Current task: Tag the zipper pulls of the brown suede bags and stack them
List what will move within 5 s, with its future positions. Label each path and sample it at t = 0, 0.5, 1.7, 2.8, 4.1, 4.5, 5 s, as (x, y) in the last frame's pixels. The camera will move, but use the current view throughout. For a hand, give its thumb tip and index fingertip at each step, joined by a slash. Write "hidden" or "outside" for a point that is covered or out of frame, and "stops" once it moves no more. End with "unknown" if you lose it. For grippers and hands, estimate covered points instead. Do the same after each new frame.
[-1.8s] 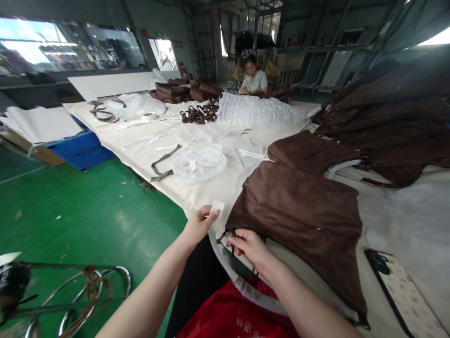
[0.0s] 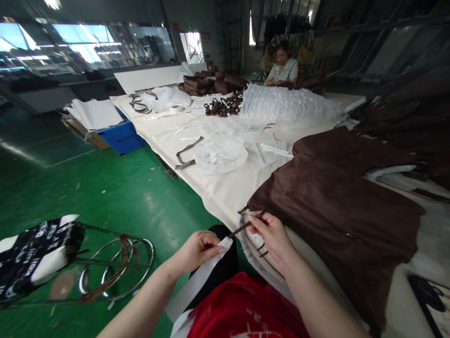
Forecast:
brown suede shoulder bag: (341, 211) (338, 211) (341, 208) (345, 212) (347, 212) (351, 213) (347, 212)
white paper sleeve: (199, 277) (203, 268) (212, 264) (221, 268) (226, 263) (228, 258) (233, 246)
left hand: (226, 249)/(220, 258) (232, 243)/(225, 250) (237, 229)/(228, 245) (245, 219)/(240, 232) (250, 221)/(248, 225) (246, 222)/(245, 225) (245, 212)/(245, 214)
right hand: (250, 218)/(250, 218) (239, 226)/(239, 227) (244, 213)/(248, 223) (253, 217)/(245, 212) (251, 209)/(253, 215) stops

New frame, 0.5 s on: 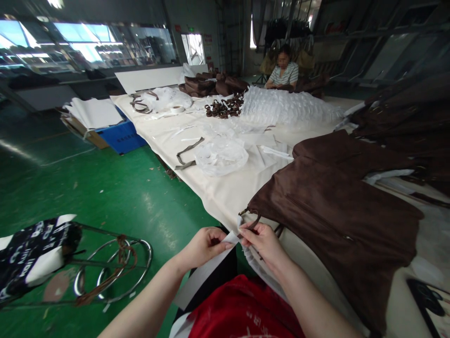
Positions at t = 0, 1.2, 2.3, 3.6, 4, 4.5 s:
brown suede shoulder bag: (339, 214) (343, 211) (346, 215) (350, 215) (355, 217) (349, 215)
white paper sleeve: (204, 270) (212, 266) (221, 270) (226, 265) (229, 260) (234, 248)
left hand: (234, 245)/(226, 252) (238, 231)/(229, 247) (246, 221)/(240, 234) (251, 223)/(249, 227) (247, 224)/(246, 227) (246, 214)/(246, 216)
right hand: (240, 228)/(239, 229) (245, 215)/(248, 225) (253, 219)/(245, 214) (252, 211)/(254, 217) stops

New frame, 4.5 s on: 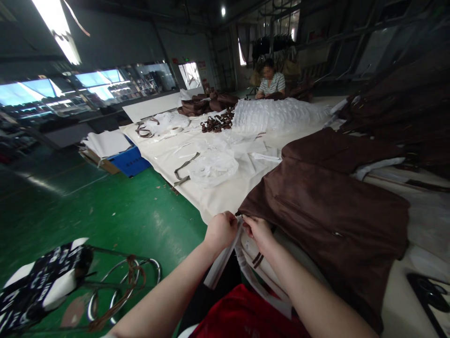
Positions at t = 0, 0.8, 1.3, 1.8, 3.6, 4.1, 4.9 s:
white paper sleeve: (224, 255) (238, 231) (237, 230) (243, 228) hidden hidden (211, 276)
left hand: (234, 221)/(236, 223) (238, 218)/(237, 217) (239, 217)/(236, 212) (238, 223)/(241, 220) unknown

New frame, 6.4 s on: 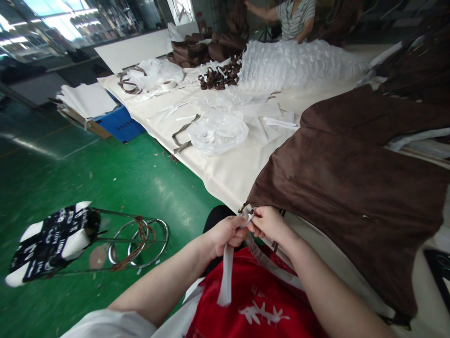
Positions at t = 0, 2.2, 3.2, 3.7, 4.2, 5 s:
brown suede shoulder bag: (355, 186) (354, 154) (311, 193) (291, 190) (308, 187) (295, 183)
white paper sleeve: (228, 263) hidden (284, 289) stops
white paper sleeve: hidden hidden hidden outside (293, 264) (200, 238)
left hand: (249, 217)/(249, 229) (289, 151)/(280, 155) (319, 266)/(342, 258) (241, 196)/(236, 180) (299, 270)/(294, 243) (224, 217)/(218, 228)
right hand: (250, 219)/(250, 226) (309, 282)/(310, 279) outside outside (318, 269)/(317, 268) (268, 208)/(262, 209)

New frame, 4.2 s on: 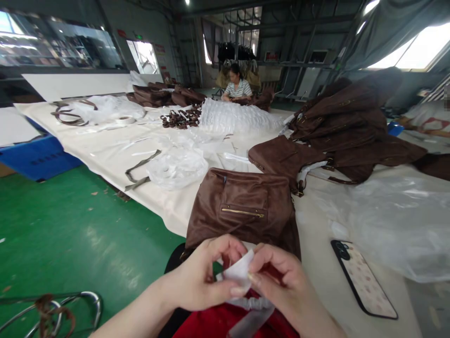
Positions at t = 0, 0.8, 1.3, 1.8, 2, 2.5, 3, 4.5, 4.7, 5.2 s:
white paper sleeve: (238, 272) (156, 285) (173, 286) (185, 283) (195, 280) (212, 261) (217, 272) (231, 244) (234, 242) (240, 246)
left hand: (240, 274)/(240, 256) (184, 253)/(178, 267) (201, 267)/(189, 279) (213, 264)/(201, 274) (220, 258)/(212, 266) (229, 242)/(217, 256) (243, 236)/(229, 248) (255, 216)/(249, 227) (256, 215)/(252, 226) (261, 215)/(259, 224)
right hand: (253, 269)/(254, 270) (224, 233)/(221, 236) (231, 236)/(232, 235) (227, 239)/(228, 240) (229, 240)/(227, 241) (244, 233)/(252, 245) (258, 223)/(263, 227) (263, 220)/(261, 224) (260, 220)/(258, 225) (260, 216)/(257, 226)

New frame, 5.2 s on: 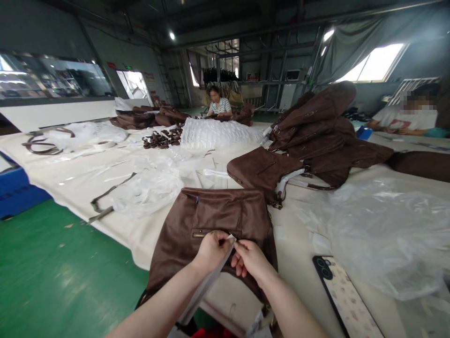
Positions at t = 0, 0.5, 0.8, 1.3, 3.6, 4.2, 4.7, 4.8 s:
white paper sleeve: (207, 282) (226, 245) (230, 245) (203, 293) (198, 284) (192, 292) (188, 299) (185, 303)
left hand: (233, 238)/(232, 249) (226, 241)/(224, 249) (226, 249)/(228, 251) (221, 242)/(227, 245) (227, 249)/(223, 261) (224, 256)/(225, 268) (228, 249)/(224, 263) (228, 255)/(224, 267)

